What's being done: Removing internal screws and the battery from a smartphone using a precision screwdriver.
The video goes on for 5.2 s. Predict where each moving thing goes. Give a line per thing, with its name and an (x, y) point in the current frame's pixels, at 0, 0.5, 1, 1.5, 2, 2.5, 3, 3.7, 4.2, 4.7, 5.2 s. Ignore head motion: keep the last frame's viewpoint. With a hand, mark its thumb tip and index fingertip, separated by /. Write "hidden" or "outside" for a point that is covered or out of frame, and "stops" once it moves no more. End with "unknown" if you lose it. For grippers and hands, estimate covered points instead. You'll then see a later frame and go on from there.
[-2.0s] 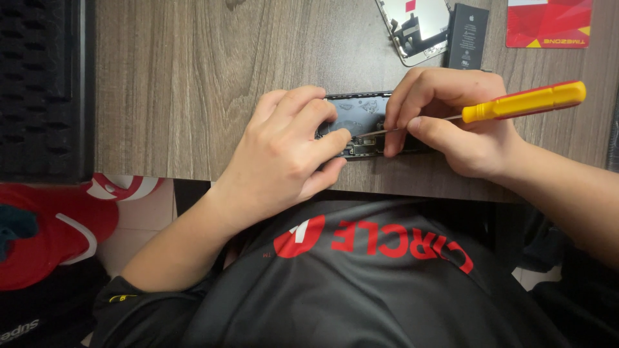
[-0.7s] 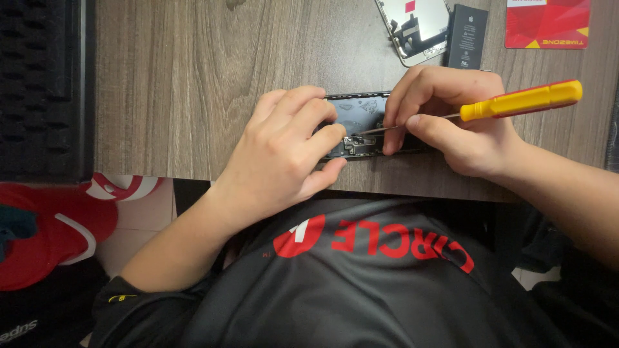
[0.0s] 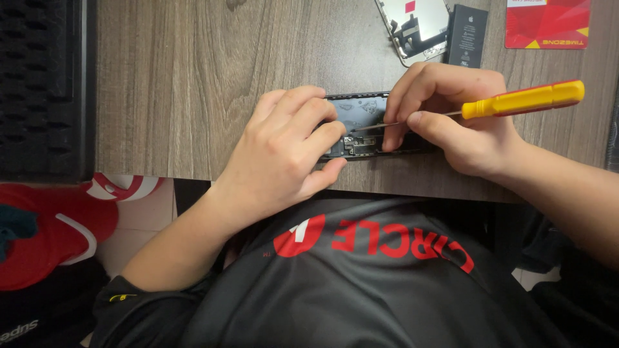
right hand: (404, 111)/(405, 125) (403, 113)/(405, 127) (404, 116)/(406, 131) (406, 117)/(407, 130) (405, 118)/(407, 133) (404, 119)/(405, 134) (403, 119)/(407, 136) (404, 120)/(406, 138) (403, 117)/(406, 134) stops

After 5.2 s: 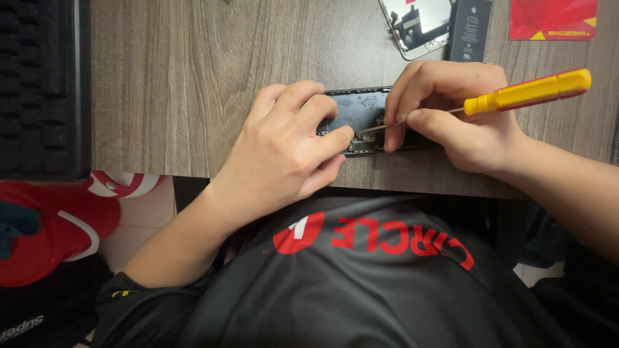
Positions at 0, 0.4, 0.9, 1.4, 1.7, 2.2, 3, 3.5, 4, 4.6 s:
yellow and red screwdriver: (490, 102) (491, 103) (488, 104) (491, 104) (490, 105) (491, 108) (484, 150) (479, 118) (462, 130) (461, 123)
right hand: (403, 111)/(405, 128) (403, 111)/(405, 128) (403, 111)/(406, 127) (405, 112)/(406, 128) (405, 111)/(405, 128) (402, 114)/(403, 131) (403, 129)/(396, 155) (402, 117)/(401, 135) stops

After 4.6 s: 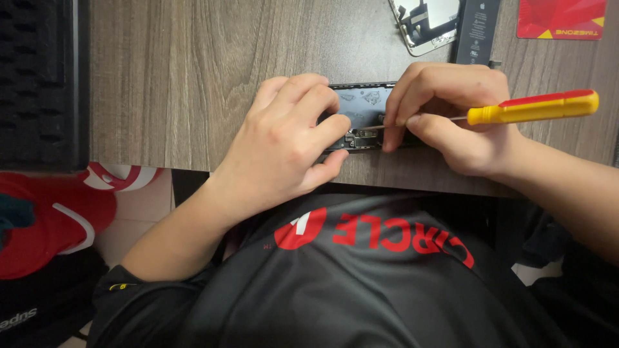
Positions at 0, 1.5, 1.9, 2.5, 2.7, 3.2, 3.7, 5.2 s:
yellow and red screwdriver: (494, 114) hidden (541, 26) stops
black phone battery: (477, 35) (477, 35) (477, 35) (506, 70) (511, 71) (439, 96) (401, 98) (382, 106)
left hand: (343, 145)/(332, 131) (340, 149)/(351, 109) (340, 150)/(349, 111) (341, 151)/(351, 110) (340, 151)/(349, 110) (342, 150)/(349, 111) (338, 136)/(338, 102) (348, 157)/(339, 117)

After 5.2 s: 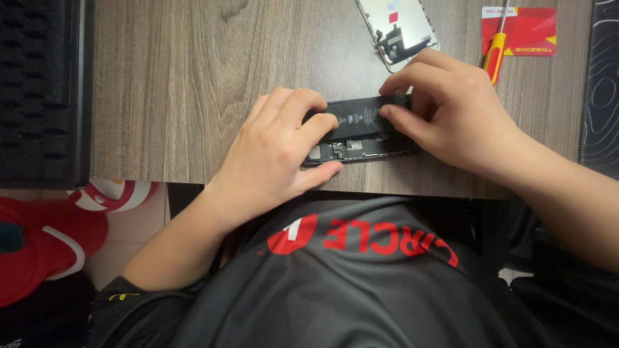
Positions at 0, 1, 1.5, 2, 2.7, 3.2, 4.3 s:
left hand: (338, 164)/(327, 127) (339, 163)/(326, 129) (340, 158)/(333, 139) (338, 158)/(333, 142) (338, 162)/(336, 126) (339, 162)/(333, 129) (336, 159)/(333, 117)
right hand: (386, 108)/(387, 96) (389, 138)/(377, 99) (387, 136)/(376, 104) (376, 142)/(365, 123) (377, 150)/(354, 143) stops

